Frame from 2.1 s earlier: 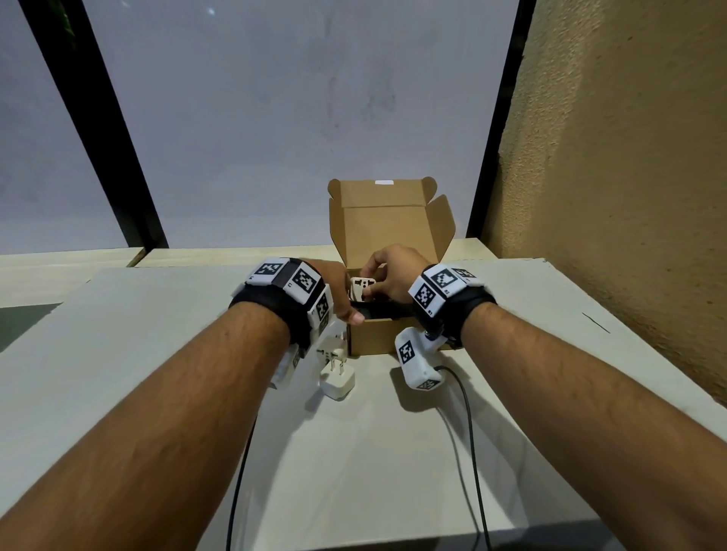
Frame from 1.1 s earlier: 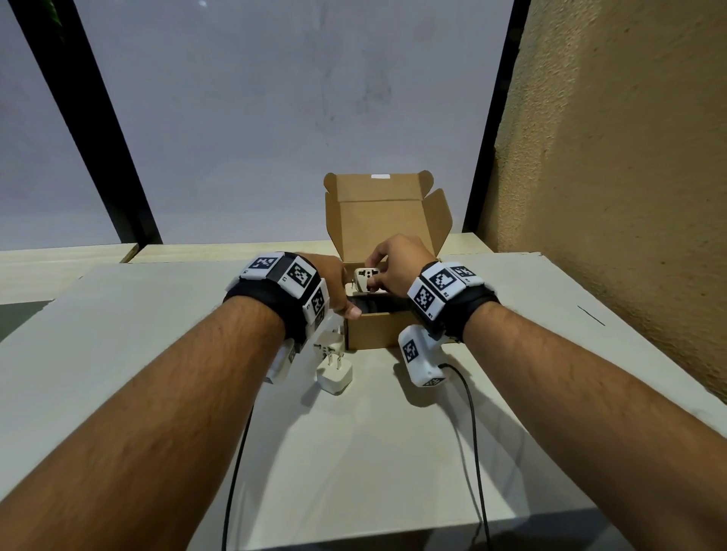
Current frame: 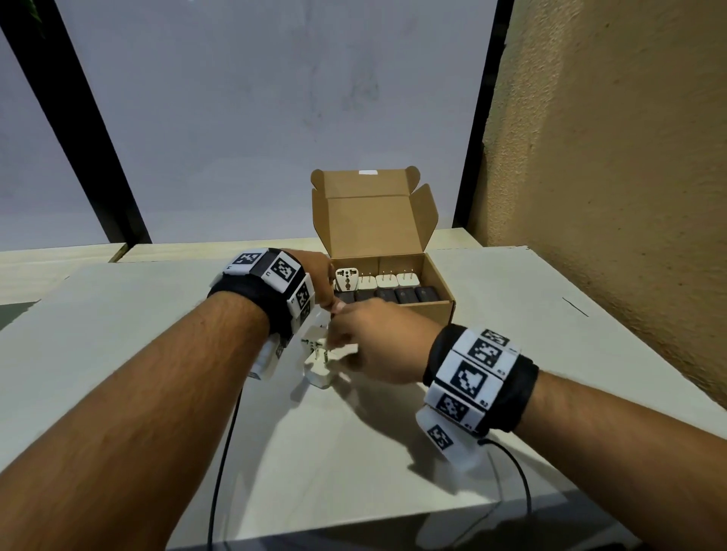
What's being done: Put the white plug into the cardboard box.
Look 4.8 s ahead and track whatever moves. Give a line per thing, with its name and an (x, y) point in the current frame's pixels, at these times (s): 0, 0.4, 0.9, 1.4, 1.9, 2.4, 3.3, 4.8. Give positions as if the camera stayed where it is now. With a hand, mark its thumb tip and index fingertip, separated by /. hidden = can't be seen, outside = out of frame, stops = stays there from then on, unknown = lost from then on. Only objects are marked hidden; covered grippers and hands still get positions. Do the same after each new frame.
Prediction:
white plug adapter: (319, 370) (342, 382) (338, 378) (382, 293) (382, 260) (365, 272) (368, 278) (368, 278)
white plug adapter: (315, 340) (315, 340) (315, 340) (315, 340) (315, 340) (315, 340) (315, 340) (414, 265)
right hand: (344, 362)/(329, 346) (350, 389)/(345, 362) (340, 385)/(310, 357) (374, 310)/(361, 285) (371, 267)/(373, 238) (345, 279)/(373, 268) (343, 364)/(329, 342) (411, 267)/(411, 253)

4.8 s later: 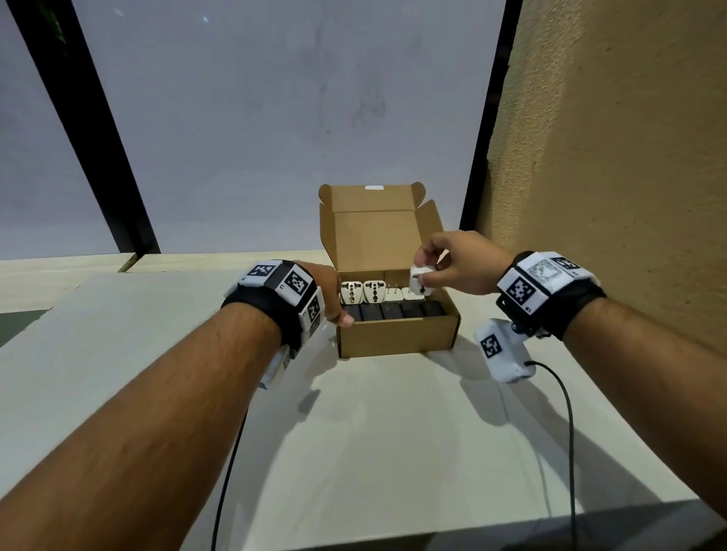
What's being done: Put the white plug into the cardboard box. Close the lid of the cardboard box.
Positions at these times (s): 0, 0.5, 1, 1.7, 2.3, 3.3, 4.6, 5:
white plug adapter: (420, 279) (397, 288) (396, 290) (397, 290) (397, 290) hidden hidden hidden
cardboard box with hinged lid: (384, 270) (384, 270) (384, 270) (384, 268) (392, 270) (397, 311) (395, 322) (396, 322)
left hand: (354, 318)/(335, 293) (351, 323)/(330, 302) (353, 321)/(331, 298) (318, 260)/(327, 243) (326, 265)/(333, 252) (311, 286)/(345, 292) (341, 315)/(347, 312) (354, 345)/(331, 333)
right hand: (417, 282)/(418, 268) (396, 279)/(395, 273) (399, 286)/(394, 273) (422, 243)/(439, 202) (458, 267)/(446, 253) (446, 265)/(442, 291) (452, 318)/(446, 320) (452, 325)/(441, 312)

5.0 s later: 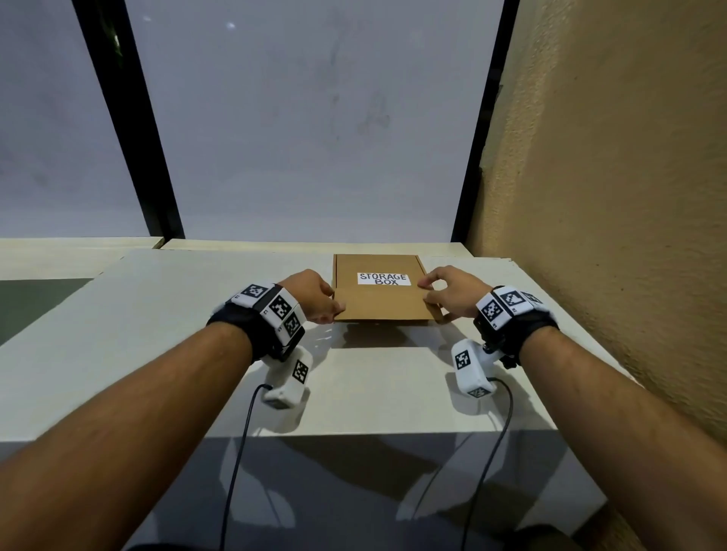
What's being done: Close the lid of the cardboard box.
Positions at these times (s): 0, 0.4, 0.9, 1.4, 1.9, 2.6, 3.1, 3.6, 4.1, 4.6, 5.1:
left hand: (347, 306)/(330, 299) (346, 308)/(334, 303) (341, 320)/(338, 279) (343, 325)/(342, 284) (342, 328)/(339, 288) (342, 313)/(342, 280) (342, 310)/(340, 282) (344, 308)/(345, 277) (340, 305)/(340, 281) (339, 294)/(337, 282) (347, 285)/(340, 275)
right hand: (426, 295)/(420, 286) (425, 295)/(421, 284) (422, 310)/(417, 282) (421, 324)/(418, 283) (420, 325)/(417, 286) (416, 322)/(409, 271) (417, 322)/(411, 274) (415, 318)/(410, 271) (416, 318)/(410, 274) (417, 322)/(409, 280) (402, 293)/(420, 288)

